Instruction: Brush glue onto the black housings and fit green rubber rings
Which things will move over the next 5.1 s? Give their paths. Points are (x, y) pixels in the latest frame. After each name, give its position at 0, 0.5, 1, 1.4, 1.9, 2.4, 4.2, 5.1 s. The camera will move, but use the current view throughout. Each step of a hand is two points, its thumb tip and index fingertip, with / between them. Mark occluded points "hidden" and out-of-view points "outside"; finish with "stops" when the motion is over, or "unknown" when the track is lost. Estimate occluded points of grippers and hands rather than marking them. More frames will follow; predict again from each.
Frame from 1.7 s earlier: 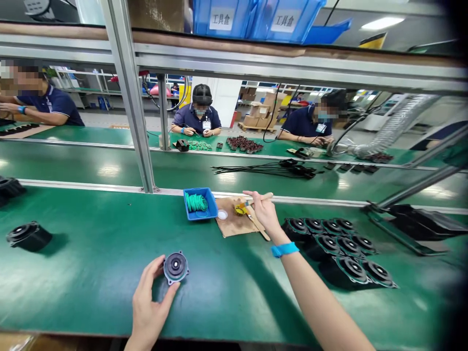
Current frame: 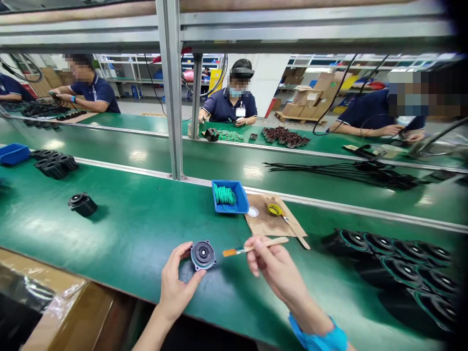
wooden-handled glue brush with orange bristles: (256, 247) (238, 254) (240, 245) (238, 242) (234, 252) (238, 259) hidden (227, 297)
black round housing: (203, 255) (202, 256) (203, 256) (206, 262) (212, 270) (214, 270) (201, 264) (202, 267)
green rubber ring: (203, 256) (202, 257) (203, 257) (206, 263) (211, 271) (216, 271) (201, 264) (202, 267)
left hand: (200, 267)/(191, 246) (200, 267)/(191, 246) (200, 269)/(189, 245) (200, 275)/(189, 248) (206, 282)/(194, 252) (213, 282)/(196, 254) (200, 278)/(180, 249) (204, 281)/(180, 250)
right hand: (255, 238)/(248, 246) (231, 247)/(230, 259) (231, 239)/(230, 250) (231, 240)/(231, 255) (228, 262)/(222, 265) (229, 258)/(231, 273) unknown

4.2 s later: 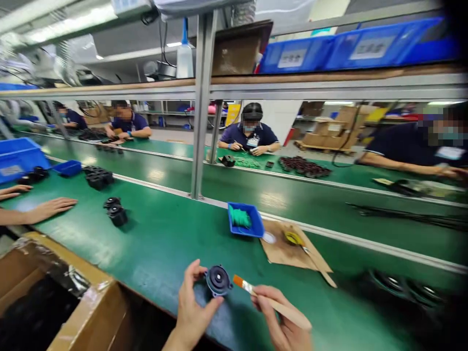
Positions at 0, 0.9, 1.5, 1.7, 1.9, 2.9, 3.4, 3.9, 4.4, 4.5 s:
wooden-handled glue brush with orange bristles: hidden (244, 305) (217, 268) (271, 270) (298, 282) (416, 327) (355, 298) (299, 272) (244, 208) (247, 209)
black round housing: (218, 281) (219, 283) (212, 284) (221, 284) (221, 285) (389, 337) hidden hidden hidden hidden
black round housing: (118, 215) (118, 215) (118, 215) (118, 215) (118, 215) (118, 215) (118, 215) (172, 233) (225, 287) (226, 286)
left hand: (216, 295)/(198, 263) (221, 298)/(199, 263) (222, 297)/(197, 260) (218, 299)/(198, 258) (217, 301)/(202, 255) (220, 295)/(218, 261) (157, 227)/(142, 211) (177, 239)/(167, 224) (230, 304)/(220, 264) (230, 306)/(218, 263)

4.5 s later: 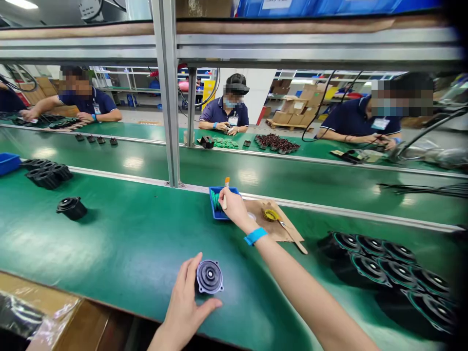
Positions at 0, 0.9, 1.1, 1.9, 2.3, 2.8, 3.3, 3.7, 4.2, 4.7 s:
wooden-handled glue brush with orange bristles: (226, 193) (235, 238) (228, 250) (244, 306) (268, 299) (262, 285) (253, 286) (253, 269) (234, 252) (242, 264)
black round housing: (209, 277) (210, 277) (211, 279) (211, 279) (211, 282) (211, 282) (213, 284) (213, 284) (214, 285) (216, 288)
green rubber ring: hidden (219, 261) (211, 277) (211, 281) (212, 283) (211, 282) (213, 284) (213, 285) (215, 286) (218, 289)
left hand: (214, 296)/(200, 256) (208, 293)/(195, 257) (209, 295)/(199, 261) (205, 294)/(213, 289) (213, 295)/(201, 272) (218, 298)/(204, 268) (221, 301)/(204, 272) (221, 301)/(204, 273) (220, 306)/(205, 273) (224, 301)/(207, 277)
right hand: (222, 199)/(220, 198) (225, 244)/(229, 244) (215, 261)/(221, 260) (228, 300)/(225, 309) (249, 293)/(247, 296) (255, 283)/(248, 284) (241, 282)/(245, 296) (240, 268)/(243, 283) (226, 254)/(229, 268) (230, 259)/(231, 273)

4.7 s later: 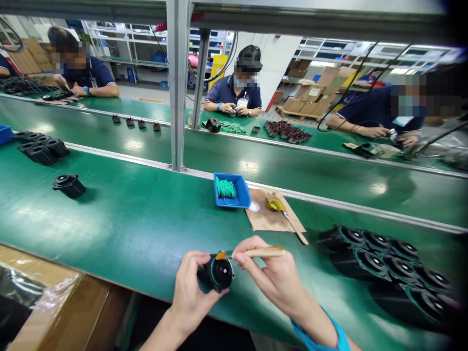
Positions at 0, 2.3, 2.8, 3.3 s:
wooden-handled glue brush with orange bristles: (250, 253) hidden outside (419, 308)
black round housing: (217, 272) (375, 292) (374, 276) (370, 268)
green rubber ring: (219, 273) (379, 289) (382, 276) (373, 268)
cluster of black housings with green rings: (384, 265) (384, 265) (384, 265) (383, 248)
left hand: (224, 284)/(208, 262) (375, 304)/(355, 269) (371, 283)/(349, 249) unknown

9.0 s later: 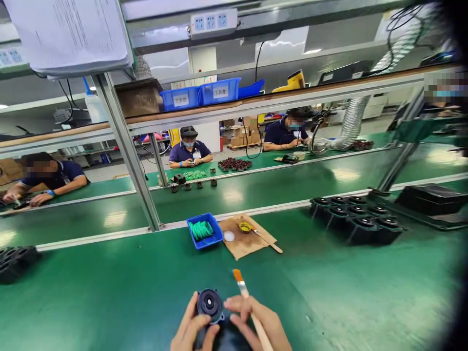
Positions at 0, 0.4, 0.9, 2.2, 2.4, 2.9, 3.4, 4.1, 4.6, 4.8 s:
wooden-handled glue brush with orange bristles: (252, 310) (260, 288) (261, 304) (237, 284) (228, 281) (253, 302) (249, 310) (245, 309) outside (245, 350)
black round housing: (209, 305) (213, 312) (218, 319) (218, 319) (218, 319) (221, 326) (222, 325) (222, 327) (219, 319) (218, 319)
green rubber ring: (210, 305) (213, 312) (219, 318) (218, 318) (219, 318) (223, 328) (226, 327) (226, 329) (223, 317) (222, 317)
left hand: (210, 320)/(205, 310) (216, 329)/(202, 296) (223, 337)/(206, 304) (228, 340)/(205, 307) (229, 344)/(204, 305) (234, 349)/(211, 312) (232, 344)/(217, 313) (233, 343)/(218, 310) (225, 333)/(208, 304) (231, 335)/(203, 301)
right hand: (235, 313)/(233, 317) (255, 283)/(236, 285) (250, 300)/(251, 318) (224, 282)/(228, 303) (216, 280)/(220, 301) (239, 301)/(239, 322) (235, 307)/(234, 325) (231, 307)/(232, 325) (230, 350)/outside (238, 340)/outside

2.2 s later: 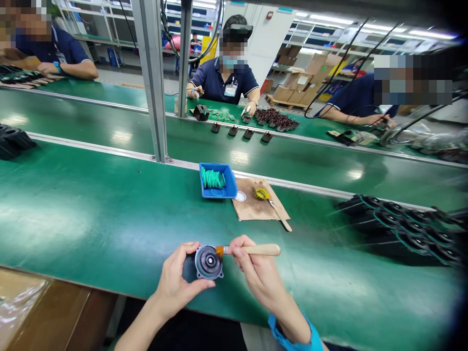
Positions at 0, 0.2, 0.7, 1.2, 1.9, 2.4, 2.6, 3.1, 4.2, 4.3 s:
wooden-handled glue brush with orange bristles: (248, 251) (237, 243) (268, 280) (263, 290) (255, 283) (240, 324) (245, 324) (277, 196) (280, 186) (282, 186)
black round housing: (208, 262) (208, 262) (213, 274) (216, 277) (216, 279) (213, 268) (210, 265) (210, 255) stops
green rubber ring: (209, 262) (209, 262) (215, 276) (220, 280) (220, 282) (218, 268) (214, 265) (210, 255) stops
left hand: (213, 280)/(198, 249) (213, 282)/(198, 247) (220, 293)/(207, 261) (221, 293)/(215, 267) (223, 292)/(217, 266) (215, 279)/(205, 253) (219, 279)/(199, 247) (209, 269)/(193, 234) (213, 268)/(199, 238) (213, 268)/(198, 238)
right hand: (234, 244)/(227, 259) (225, 240)/(219, 255) (250, 273)/(239, 287) (246, 281)/(236, 292) (240, 276)/(231, 287) (227, 316)/(227, 328) (244, 318)/(236, 323) (266, 187)/(256, 201) (273, 180)/(269, 190) (274, 177)/(270, 188)

